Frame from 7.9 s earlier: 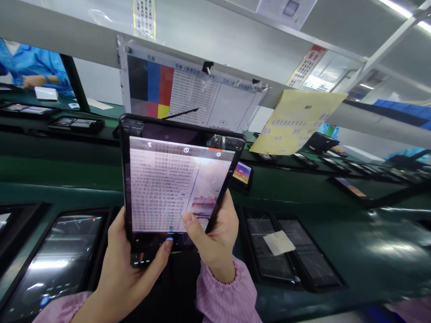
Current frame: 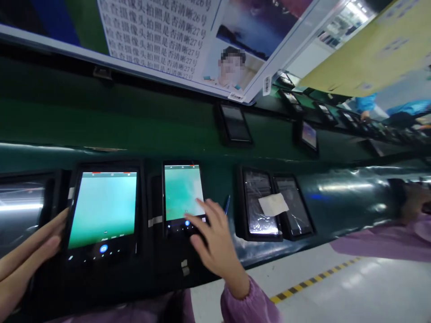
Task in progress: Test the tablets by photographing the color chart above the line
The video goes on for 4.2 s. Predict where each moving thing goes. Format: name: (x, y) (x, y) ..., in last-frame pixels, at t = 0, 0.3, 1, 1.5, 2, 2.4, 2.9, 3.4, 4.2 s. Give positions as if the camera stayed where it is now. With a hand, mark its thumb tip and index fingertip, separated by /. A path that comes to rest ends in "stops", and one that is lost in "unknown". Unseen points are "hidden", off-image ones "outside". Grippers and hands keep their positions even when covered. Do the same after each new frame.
folded white cloth: (273, 205) (273, 205) (217, 156) (205, 155) (205, 155) (203, 155) (135, 160) (131, 158) (130, 158)
right hand: (193, 231)/(186, 214) (263, 195)/(283, 196) (215, 161)/(221, 151) (212, 159)/(202, 155) (212, 159)/(201, 156) (210, 158)/(201, 155) (147, 163)/(125, 163) (150, 162)/(123, 161) (149, 161)/(122, 161)

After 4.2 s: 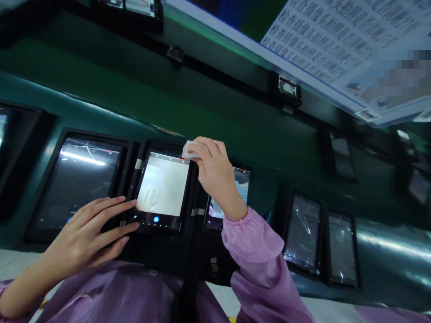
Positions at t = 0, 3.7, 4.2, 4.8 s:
folded white cloth: (191, 150) (294, 230) stops
black tray holding a dark-screen tablet: (341, 156) (319, 152) (313, 142) (359, 181)
left hand: (121, 229)/(135, 224) (255, 179)/(247, 175) (258, 181)/(250, 182) (240, 181)/(232, 179)
right hand: (208, 159)/(185, 151) (340, 169)/(338, 173) (322, 159)/(322, 161) (377, 235)/(373, 235)

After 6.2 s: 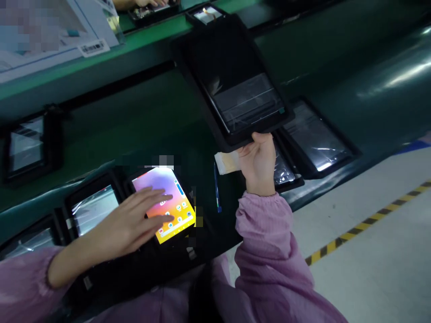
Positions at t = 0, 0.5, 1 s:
left hand: (156, 220)/(172, 216) (175, 256)/(180, 235) (179, 253)/(175, 255)
right hand: (252, 131)/(256, 125) (252, 130)/(252, 127) (247, 129)/(246, 116)

